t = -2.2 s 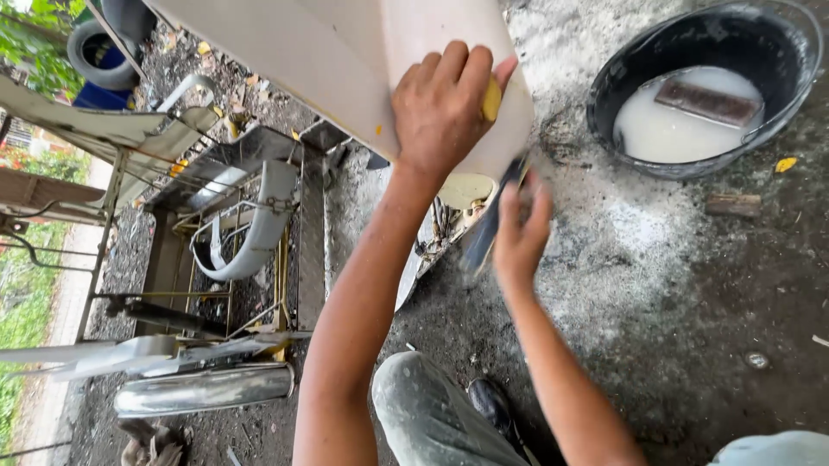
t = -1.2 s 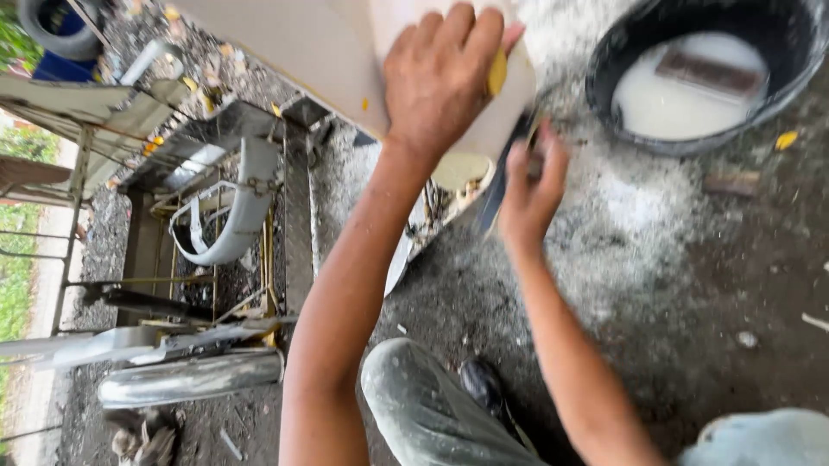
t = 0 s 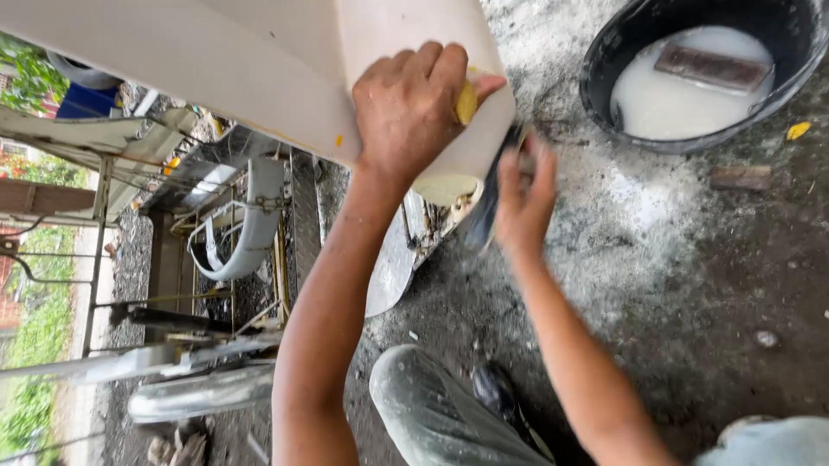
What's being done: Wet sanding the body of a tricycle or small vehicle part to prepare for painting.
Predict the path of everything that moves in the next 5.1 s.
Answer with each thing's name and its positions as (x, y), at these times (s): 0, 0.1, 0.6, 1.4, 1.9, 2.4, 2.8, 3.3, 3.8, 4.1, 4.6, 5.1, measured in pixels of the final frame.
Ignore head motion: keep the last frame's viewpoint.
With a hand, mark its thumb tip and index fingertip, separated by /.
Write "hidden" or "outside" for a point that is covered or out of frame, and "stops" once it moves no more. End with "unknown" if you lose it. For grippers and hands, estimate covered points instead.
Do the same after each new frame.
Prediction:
yellow sponge: (465, 102) (467, 90) (473, 93) (474, 83) (479, 94) (473, 109) (465, 101) (465, 122) (458, 110) (458, 100) (458, 101) (453, 91)
black sandpaper-wrapped sanding block: (497, 189) (512, 151) (485, 213) (516, 140) (483, 218) (499, 185) (496, 166) (479, 218) (472, 211) (466, 219) (501, 135) (460, 214)
left hand: (507, 67)/(447, 72) (508, 67)/(448, 72) (520, 59)/(453, 71) (516, 70)/(457, 78) (520, 68)/(456, 74) (506, 68)/(449, 69) (495, 72)/(444, 78) (486, 81)/(445, 82) (481, 69)/(439, 64) (486, 69)/(443, 65) (479, 78)/(444, 80) (475, 65)/(436, 65)
right hand: (508, 149)/(519, 131) (517, 143)/(530, 120) (504, 180)/(513, 159) (520, 131)/(521, 117) (506, 189)/(512, 170) (506, 153)/(528, 122) (501, 150)/(520, 125) (487, 188)/(511, 158) (485, 176)/(502, 152) (483, 184)/(500, 161) (501, 141)/(518, 116) (479, 183)/(497, 160)

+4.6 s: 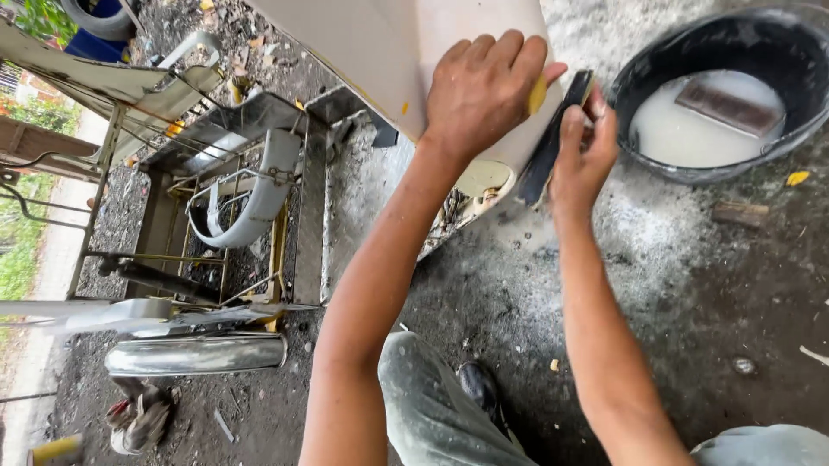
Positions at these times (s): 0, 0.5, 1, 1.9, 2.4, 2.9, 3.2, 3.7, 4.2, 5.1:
yellow sponge: (536, 95) (538, 83) (535, 52) (468, 198) (448, 197) (430, 197) (437, 195) (426, 196) (434, 199) (430, 194)
black sandpaper-wrapped sanding block: (554, 140) (499, 212) (549, 148) (511, 199) (527, 115) (472, 189) (469, 187) (476, 153) (470, 172) (478, 105)
left hand: (563, 75)/(527, 72) (565, 60)/(526, 54) (544, 31)/(521, 32) (475, 192)/(473, 141) (450, 200)/(435, 175) (434, 188)/(429, 164) (435, 190)/(428, 177) (433, 189)/(430, 178) (435, 190)/(430, 181) (428, 190)/(427, 182)
right hand: (557, 145)/(572, 125) (527, 184)/(543, 165) (550, 144)/(573, 123) (511, 176)/(543, 141) (513, 115)/(554, 68) (466, 155)/(494, 128) (456, 153)/(484, 130) (457, 139)/(493, 104) (451, 135)/(490, 108) (454, 110)/(492, 78)

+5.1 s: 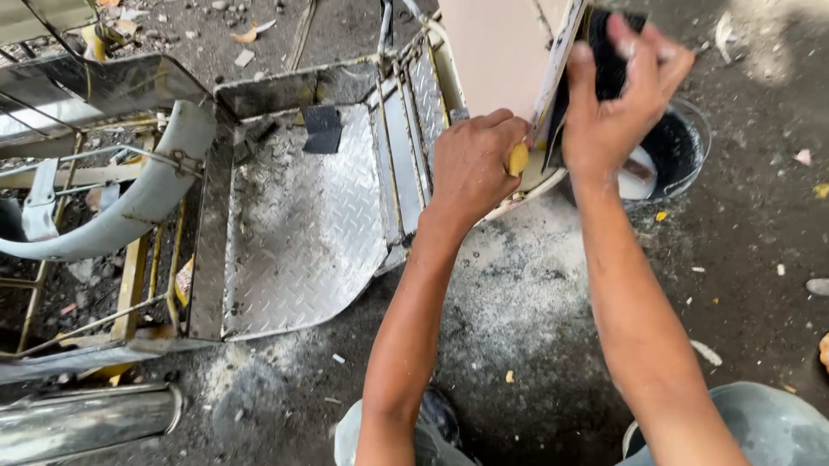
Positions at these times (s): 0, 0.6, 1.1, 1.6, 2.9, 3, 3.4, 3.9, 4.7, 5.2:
yellow sponge: (517, 158) (520, 135) (558, 132) (588, 130) (631, 184) (640, 173) (620, 191) (604, 205) (586, 47) (581, 42)
black sandpaper-wrapped sanding block: (589, 75) (551, 181) (615, 168) (628, 172) (675, 180) (693, 172) (714, 181) (722, 197) (601, 132) (605, 169)
left hand: (514, 154)/(521, 143) (566, 178)/(527, 117) (603, 60)/(619, 9) (569, 173)/(585, 128) (639, 194)/(638, 163) (649, 182)/(643, 158) (628, 175)/(620, 162) (605, 208)/(601, 201) (601, 84)/(597, 48) (597, 75)/(590, 34)
right hand: (568, 74)/(606, 53) (528, 181)/(563, 157) (603, 158)/(632, 140) (620, 161)/(650, 143) (671, 159)/(679, 137) (689, 150)/(693, 129) (711, 168)/(703, 146) (719, 180)/(711, 163) (603, 109)/(594, 98) (602, 121)/(592, 112)

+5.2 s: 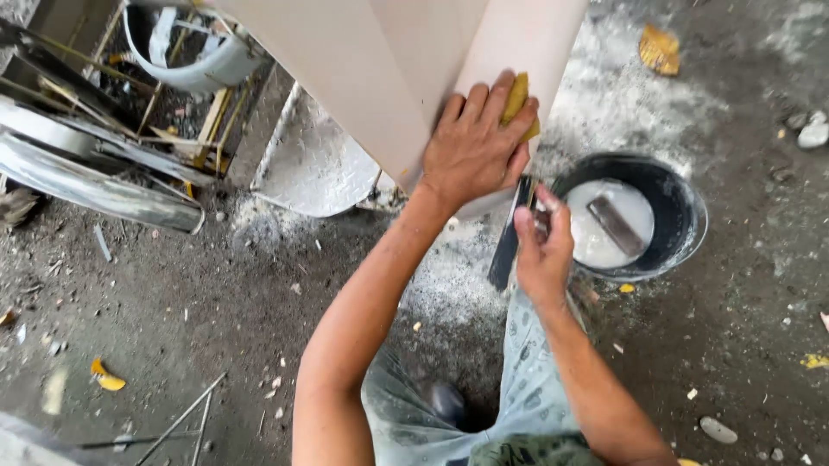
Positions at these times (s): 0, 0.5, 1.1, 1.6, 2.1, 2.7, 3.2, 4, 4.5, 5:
yellow sponge: (519, 102) (529, 100) (527, 107) (534, 112) (542, 110) (537, 112) (540, 109) (550, 112) (545, 115) (525, 25)
black sandpaper-wrapped sanding block: (513, 233) (534, 219) (513, 239) (533, 204) (536, 216) (531, 210) (555, 167) (551, 195) (546, 189) (535, 195)
left hand: (522, 145)/(531, 99) (536, 141)/(542, 97) (526, 144)/(529, 105) (530, 153)/(536, 123) (541, 145)/(539, 124) (542, 142)/(539, 120) (545, 141)/(542, 120) (556, 137)/(552, 116) (558, 132)/(554, 110) (545, 65)/(542, 43)
right hand: (534, 188)/(546, 170) (544, 194)/(551, 181) (528, 206)/(539, 187) (534, 194)/(545, 176) (539, 198)/(566, 186) (553, 161)/(569, 144) (562, 154)/(566, 145) (569, 153)/(585, 127) (561, 169)/(572, 146) (547, 171)/(556, 154)

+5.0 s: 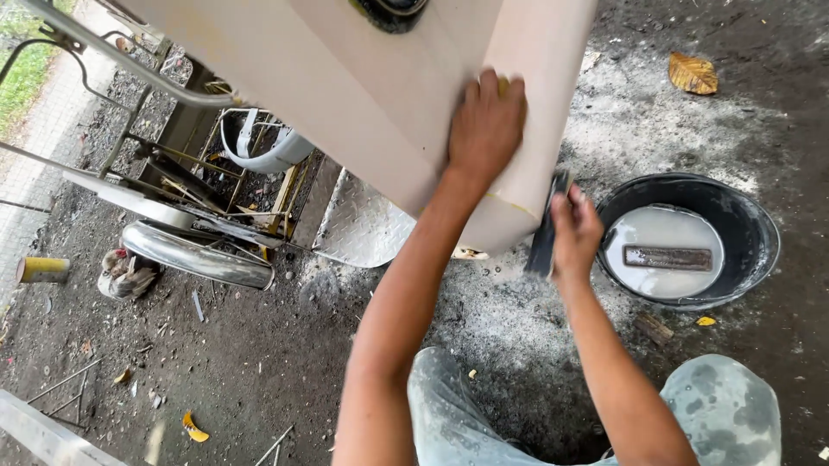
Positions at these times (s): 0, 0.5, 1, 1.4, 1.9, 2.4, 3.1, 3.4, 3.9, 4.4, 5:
yellow sponge: (503, 85) (515, 156) (528, 169) (529, 168) (526, 168) (531, 169) (534, 174) (532, 177) (531, 176) (530, 176) (537, 176)
black sandpaper-wrapped sanding block: (549, 225) (540, 247) (553, 231) (544, 253) (546, 243) (552, 217) (554, 229) (552, 235) (544, 259) (551, 226) (567, 199)
left hand: (526, 113)/(521, 96) (521, 152)/(509, 145) (540, 167)/(526, 156) (539, 172)/(526, 157) (538, 170)/(523, 157) (544, 176)/(527, 160) (544, 171)/(528, 163) (544, 175)/(527, 165) (538, 174)/(525, 161) (533, 168)/(521, 167) (539, 167)/(526, 166)
right hand: (555, 202)/(564, 185) (552, 206)/(561, 190) (557, 207)/(568, 190) (555, 216)/(563, 200) (552, 218)/(561, 201) (557, 197)/(567, 180) (559, 212)/(567, 199) (559, 213)/(567, 199) (555, 225)/(565, 209) (552, 207)/(564, 185) (571, 183)/(583, 168)

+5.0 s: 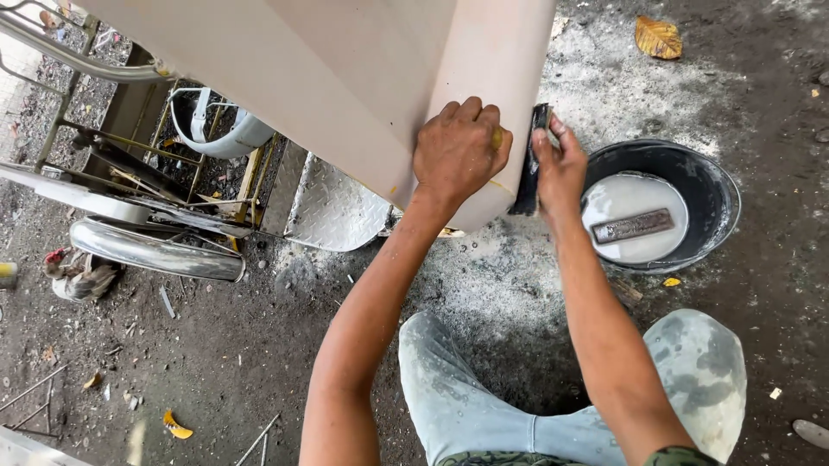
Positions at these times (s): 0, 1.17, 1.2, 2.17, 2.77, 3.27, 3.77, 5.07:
yellow sponge: (497, 136) (460, 138) (446, 137) outside outside hidden hidden outside
black sandpaper-wrapped sanding block: (531, 160) (488, 187) (478, 185) outside outside outside outside outside
left hand: (498, 126)/(485, 126) (463, 135)/(454, 123) (450, 139)/(441, 127) (9, 40)/outside outside unknown
right hand: (534, 142)/(546, 126) (484, 156)/(499, 124) (469, 161)/(484, 126) outside unknown

